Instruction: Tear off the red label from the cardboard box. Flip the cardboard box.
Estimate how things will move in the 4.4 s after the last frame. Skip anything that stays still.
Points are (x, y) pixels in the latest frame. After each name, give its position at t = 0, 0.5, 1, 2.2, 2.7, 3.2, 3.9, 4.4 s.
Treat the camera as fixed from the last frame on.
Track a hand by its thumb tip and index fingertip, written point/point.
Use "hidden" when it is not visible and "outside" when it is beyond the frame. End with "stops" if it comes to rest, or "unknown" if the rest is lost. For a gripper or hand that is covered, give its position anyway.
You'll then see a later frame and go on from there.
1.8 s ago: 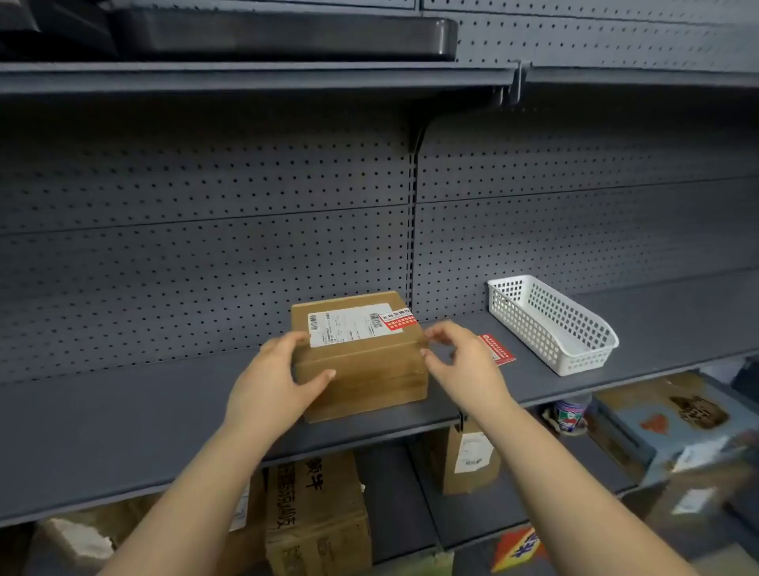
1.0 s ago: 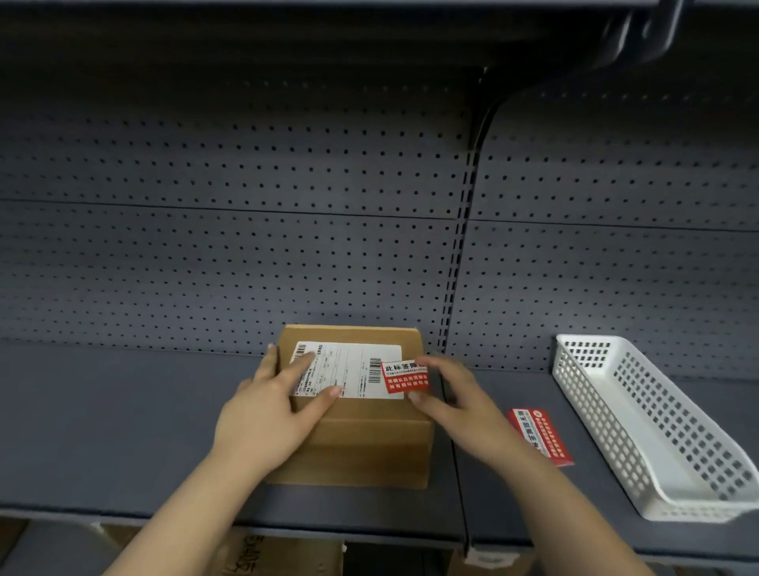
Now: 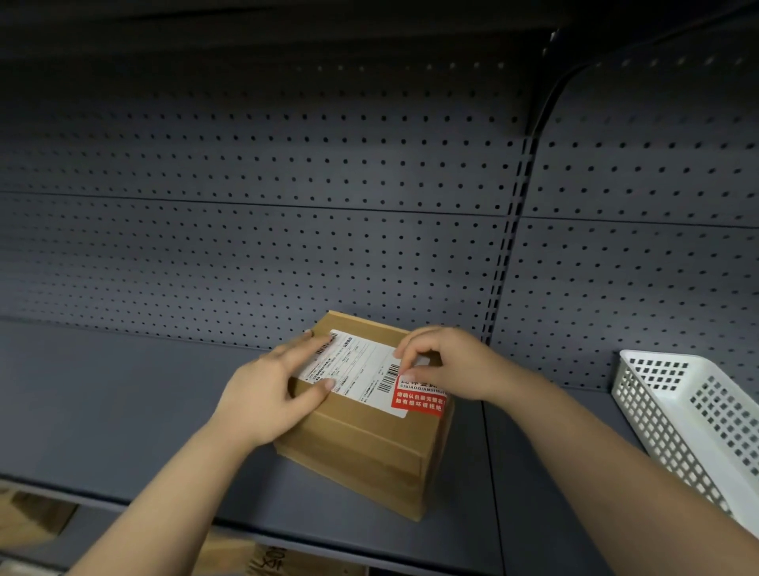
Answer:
brown cardboard box: (365, 412) (359, 411) (362, 413) (362, 412) (361, 411) (359, 409) (365, 390) (386, 378)
red and white label: (419, 395) (426, 398) (434, 399) (479, 419) (534, 470) (511, 433) (478, 326) (504, 309)
left hand: (329, 381)/(331, 335) (381, 428)/(380, 377) (381, 429)/(382, 380) (390, 465)/(381, 379) (391, 466)/(382, 378) (307, 454)/(307, 338) (332, 327)/(312, 309) (353, 303)/(318, 309)
right hand: (399, 376)/(398, 374) (414, 365)/(414, 371) (429, 378)/(427, 366) (500, 413)/(494, 409) (530, 430)/(523, 423) (516, 408)/(507, 398) (470, 330)/(455, 326) (504, 313)/(493, 304)

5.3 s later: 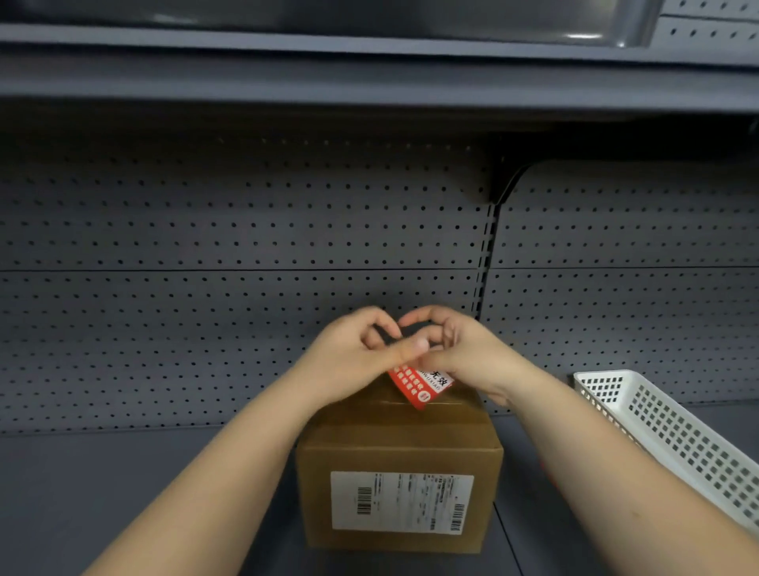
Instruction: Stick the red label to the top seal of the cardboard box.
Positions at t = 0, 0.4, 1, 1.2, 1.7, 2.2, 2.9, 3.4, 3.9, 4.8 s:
red and white label: (419, 382) (396, 364) (394, 396) (393, 398) stops
left hand: (426, 340)/(405, 342) (382, 327)/(382, 342) (373, 369)/(355, 390) (374, 370)/(357, 392) (378, 376)/(362, 393) (376, 368)/(347, 377) (381, 402)/(387, 363) (400, 463)/(410, 398) (384, 469)/(378, 421) (384, 425)/(372, 372)
right hand: (407, 365)/(397, 326) (405, 367)/(408, 337) (412, 372)/(412, 338) (412, 375)/(411, 342) (415, 381)/(410, 347) (419, 369)/(419, 350) (430, 422)/(410, 388) (426, 450)/(401, 412) (456, 468)/(438, 422) (430, 429)/(424, 378)

